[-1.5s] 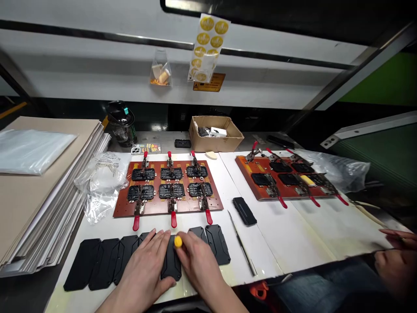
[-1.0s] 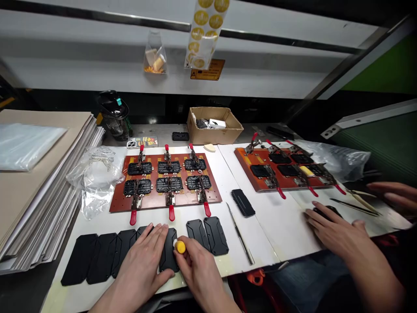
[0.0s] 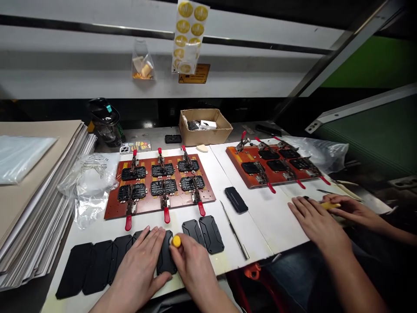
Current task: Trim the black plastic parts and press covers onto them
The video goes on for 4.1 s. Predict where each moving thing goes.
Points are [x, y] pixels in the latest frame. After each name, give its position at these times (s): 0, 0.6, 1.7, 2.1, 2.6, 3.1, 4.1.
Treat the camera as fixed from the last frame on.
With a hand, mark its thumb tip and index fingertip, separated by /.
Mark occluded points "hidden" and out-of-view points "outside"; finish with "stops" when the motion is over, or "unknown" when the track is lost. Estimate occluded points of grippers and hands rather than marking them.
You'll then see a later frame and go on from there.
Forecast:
yellow-handled trimming tool: [176, 242] [177, 262] [172, 261] [150, 262] [156, 268] [148, 256] [155, 260]
black plastic cover: [166, 254] [166, 252] [177, 239] stops
black plastic cover: [137, 237] [137, 237] [146, 251] [142, 249] [144, 250] [143, 259] [144, 259]
left hand: [166, 268]/[169, 232] [165, 265]/[170, 233] [146, 266]/[146, 232] [146, 267]/[139, 225] [147, 268]/[141, 227] [147, 275]/[142, 232] [144, 271]/[143, 232]
right hand: [177, 248]/[175, 247] [178, 259]/[175, 255] [169, 256]/[167, 246] [155, 263]/[145, 257] [158, 268]/[151, 266] [149, 254]/[146, 249] [157, 262]/[153, 261]

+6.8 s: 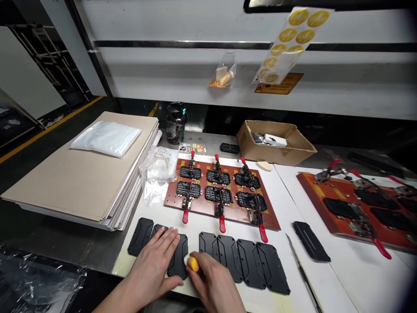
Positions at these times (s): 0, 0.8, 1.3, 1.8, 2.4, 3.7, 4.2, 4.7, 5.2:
yellow-handled trimming tool: [192, 263] [184, 267] [208, 274] [159, 241] [157, 246] [167, 260] [178, 262] [140, 243] [143, 261]
black plastic cover: [179, 256] [176, 258] [185, 250] [181, 242] stops
black plastic cover: [157, 232] [157, 232] [157, 232] [153, 254] [155, 248] [157, 250] [167, 242] [166, 234] [166, 234]
left hand: [178, 280]/[182, 238] [175, 277]/[183, 240] [186, 274]/[184, 232] [153, 265]/[163, 226] [152, 267]/[160, 221] [154, 266]/[161, 226] [164, 263]/[165, 219] [133, 260]/[139, 218] [131, 260]/[139, 219]
right hand: [191, 262]/[186, 259] [188, 271]/[181, 258] [210, 287]/[201, 269] [162, 251]/[159, 240] [159, 257]/[157, 254] [167, 257]/[163, 249] [177, 272]/[174, 261] [144, 249]/[142, 246] [144, 261]/[142, 261]

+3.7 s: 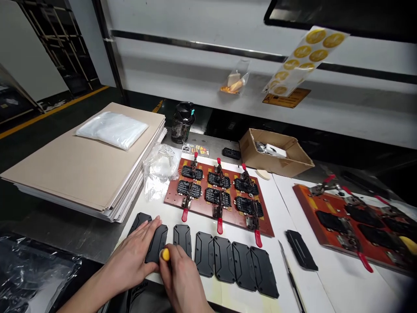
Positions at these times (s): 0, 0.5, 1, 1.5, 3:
yellow-handled trimming tool: [166, 254] [179, 256] [141, 235] [143, 252] [145, 244]
black plastic cover: [156, 243] [167, 236] [166, 228] stops
black plastic cover: [139, 224] [139, 224] [136, 235] [138, 233] [135, 240]
left hand: [152, 259]/[162, 220] [163, 257]/[168, 214] [132, 251]/[141, 211] [130, 250]/[140, 211] [132, 254]/[139, 215]
right hand: [166, 251]/[162, 243] [177, 265]/[174, 255] [145, 241]/[143, 238] [144, 252]/[141, 252] [147, 239]/[145, 237]

